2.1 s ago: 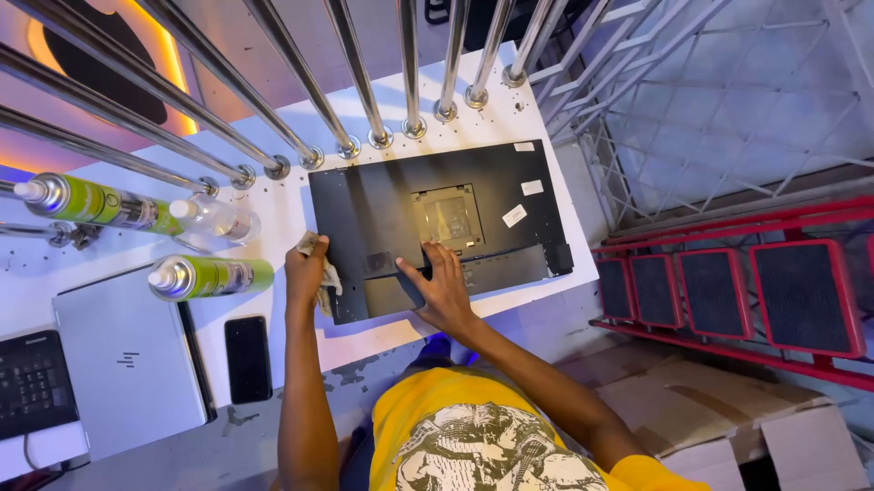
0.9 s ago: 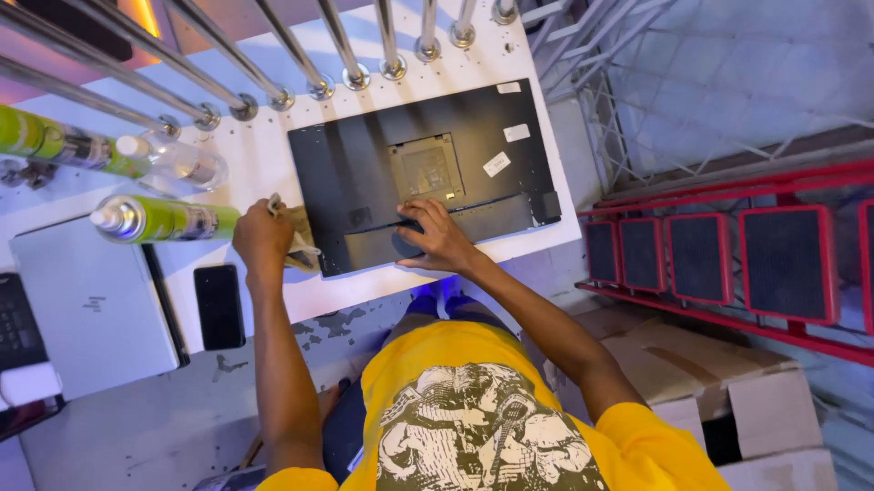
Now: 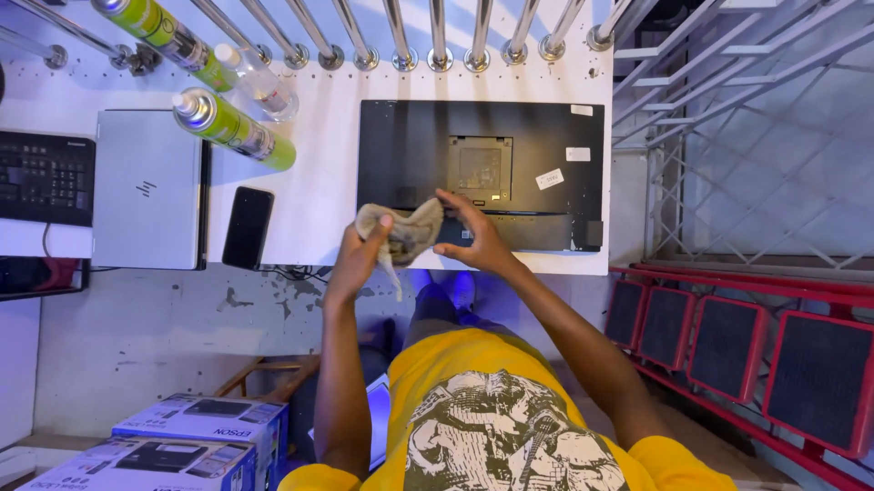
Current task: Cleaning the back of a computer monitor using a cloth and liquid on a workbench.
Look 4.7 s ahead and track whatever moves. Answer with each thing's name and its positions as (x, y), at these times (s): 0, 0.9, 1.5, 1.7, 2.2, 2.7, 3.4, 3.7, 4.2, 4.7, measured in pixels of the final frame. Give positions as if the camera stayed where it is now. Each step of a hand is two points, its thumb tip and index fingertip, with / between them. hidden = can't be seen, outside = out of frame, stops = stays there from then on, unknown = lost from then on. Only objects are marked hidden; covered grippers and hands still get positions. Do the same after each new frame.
gray cleaning cloth: (404, 232) (352, 187) (398, 197) (438, 212) (520, 180) (522, 177) (516, 173) (515, 169) (458, 143) (441, 110)
clear plastic bottle with white cap: (259, 85) (259, 85) (259, 85) (271, 81) (343, 147) (351, 156) (349, 140) (341, 143) (293, 146) (299, 152)
left hand: (390, 214)/(400, 214) (251, 145)/(199, 135) (276, 70)/(206, 67) (282, 72)/(229, 64) (348, 162)/(327, 113) (360, 157)/(345, 121) (363, 134)/(351, 115) (353, 138)/(342, 117) (318, 148)/(262, 126) (385, 158)/(354, 143)
right hand: (430, 253)/(437, 195) (342, 188)/(359, 206) (439, 179)/(428, 182) (491, 196)/(482, 193) (574, 166)/(556, 143) (577, 158)/(563, 138) (568, 148)/(551, 129) (567, 144)/(548, 128) (452, 118)/(464, 101) (410, 126)/(388, 104)

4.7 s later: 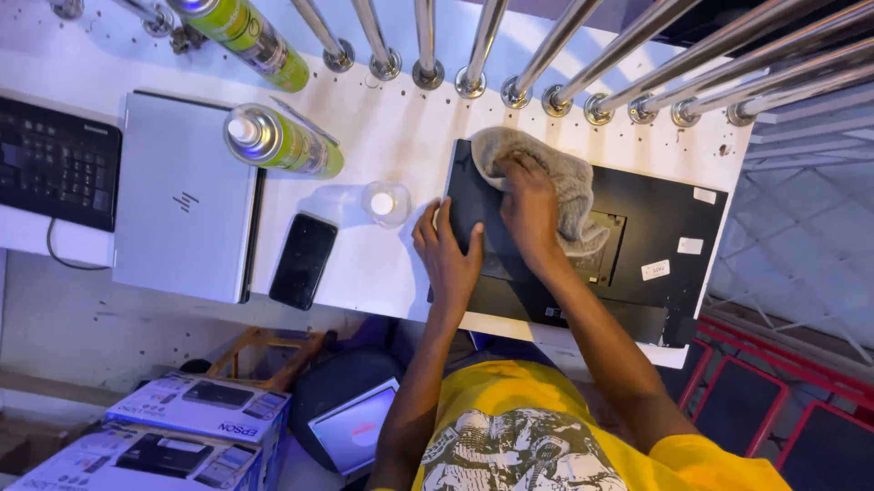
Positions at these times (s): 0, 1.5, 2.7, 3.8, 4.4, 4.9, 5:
gray cleaning cloth: (557, 183) (541, 131) (558, 132) (575, 171) (566, 175) (567, 183) (548, 180)
left hand: (480, 223)/(448, 200) (512, 233)/(455, 194) (534, 262)/(469, 192) (534, 259)/(469, 194) (525, 266)/(468, 195) (526, 271)/(468, 204) (526, 269)/(468, 203)
right hand: (513, 188)/(495, 162) (509, 166)/(481, 148) (538, 168)/(518, 171) (490, 169)/(489, 163) (492, 168)/(492, 167) (497, 155)/(498, 154) (467, 164)/(464, 161)

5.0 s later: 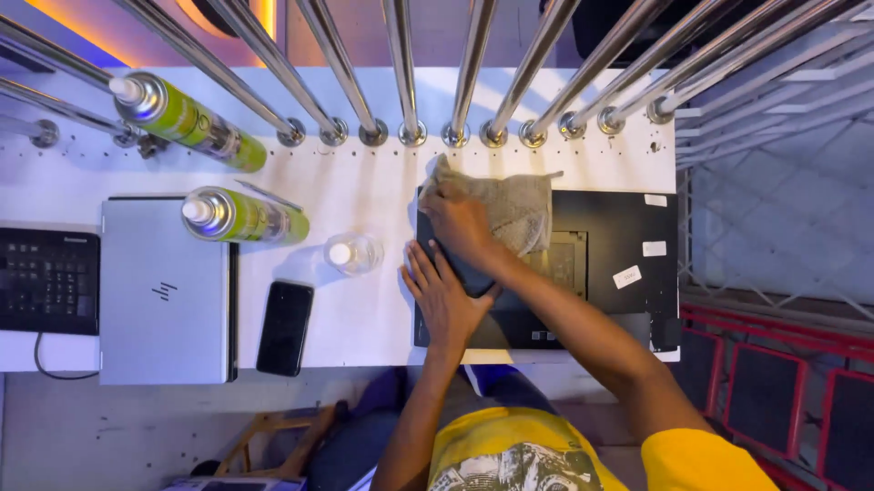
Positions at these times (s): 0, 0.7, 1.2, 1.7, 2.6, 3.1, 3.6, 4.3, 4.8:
gray cleaning cloth: (505, 207) (543, 200) (531, 291) (532, 318) (531, 322) (523, 357) (530, 361) (495, 340) (487, 330)
clear plastic bottle with white cap: (352, 254) (352, 254) (352, 254) (352, 254) (352, 254) (371, 341) (375, 348) (338, 300) (338, 294)
left hand: (502, 294)/(432, 243) (502, 285)/(429, 243) (420, 345)/(415, 323) (423, 347)/(418, 327) (382, 310)/(335, 294) (378, 359)/(366, 326) (379, 364)/(389, 331) (370, 302)/(319, 290) (464, 224)/(466, 207)
right hand: (427, 209)/(425, 207) (485, 196)/(493, 190) (530, 304)/(529, 296) (548, 320)/(540, 312) (557, 328)/(544, 311) (555, 360)/(534, 336) (564, 354)/(551, 335) (439, 354)/(432, 342) (436, 338)/(418, 324)

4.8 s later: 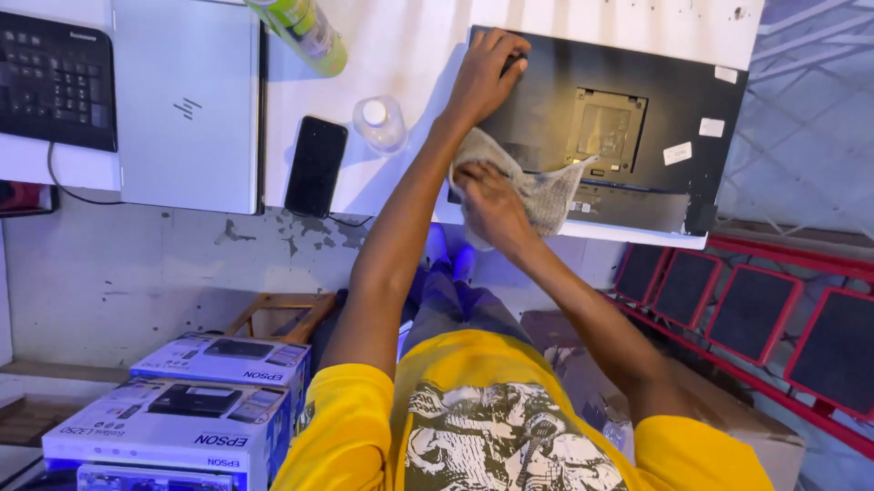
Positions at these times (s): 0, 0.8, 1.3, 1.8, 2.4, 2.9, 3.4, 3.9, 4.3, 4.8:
gray cleaning cloth: (526, 191) (524, 192) (529, 192) (534, 201) (544, 199) (546, 201) (543, 207) (534, 212) (535, 218) (509, 219)
right hand: (471, 196)/(456, 177) (486, 218)/(461, 206) (490, 198)/(467, 191) (480, 202)/(465, 196) (496, 218)/(486, 208) (490, 211)/(483, 198) (483, 211)/(487, 203) (476, 207)/(481, 195) (482, 199)/(486, 190) (472, 202)/(483, 197)

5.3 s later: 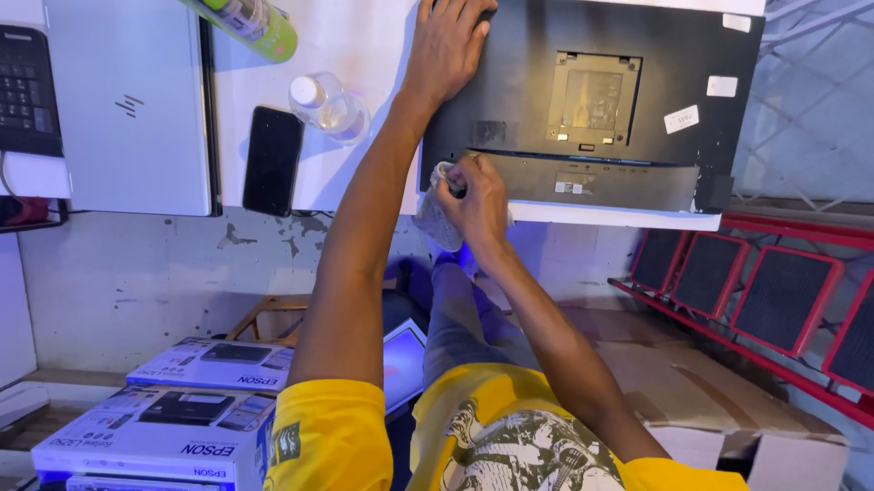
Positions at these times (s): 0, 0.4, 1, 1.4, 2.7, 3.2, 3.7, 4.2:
gray cleaning cloth: (448, 210) (439, 210) (453, 184) (491, 191) (740, 181) (755, 207) (753, 190) (751, 194)
clear plastic bottle with white cap: (329, 106) (329, 106) (329, 106) (329, 106) (329, 106) (598, 181) (693, 198) (657, 166)
left hand: (484, 21)/(494, 8) (481, 19)/(492, 8) (487, 17)/(496, 3) (483, 20)/(492, 7) (369, 111)/(273, 110) (620, 199)/(573, 136) (693, 228)/(694, 161) (658, 200)/(639, 156)
right hand: (446, 181)/(453, 182) (451, 192)/(463, 192) (438, 176)/(442, 177) (457, 180)/(463, 170) (759, 181)/(757, 174) (812, 199)/(802, 191) (784, 183)/(778, 163) (793, 174)/(784, 164)

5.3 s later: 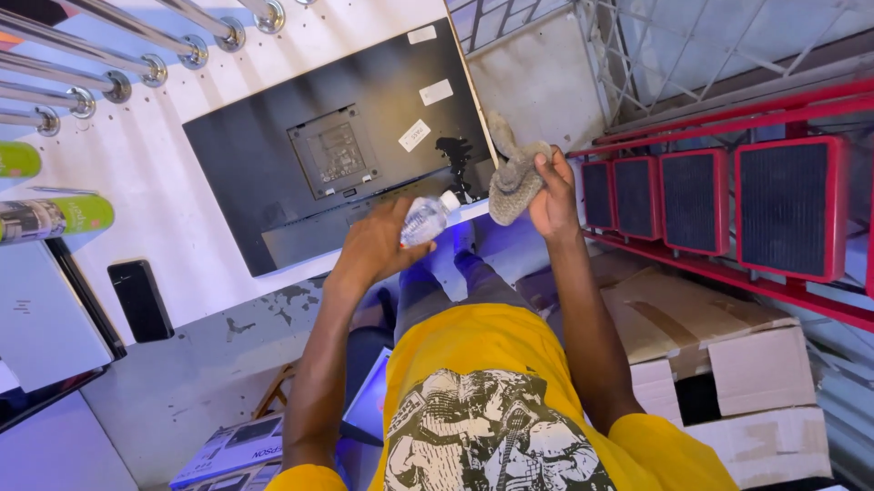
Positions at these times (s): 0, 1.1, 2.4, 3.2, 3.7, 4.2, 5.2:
gray cleaning cloth: (516, 177) (462, 160) (480, 175) (457, 143) (462, 134) (461, 134) (480, 187)
clear plastic bottle with white cap: (419, 222) (133, 276) stops
left hand: (431, 250)/(413, 207) (363, 216)/(330, 191) (431, 166)/(391, 105) (410, 147)/(380, 96) stops
right hand: (540, 155)/(537, 156) (456, 151)/(463, 140) (478, 154)/(477, 149) (436, 148)/(438, 141) (457, 129)/(460, 124) (456, 135)/(456, 126) (477, 188)/(471, 183)

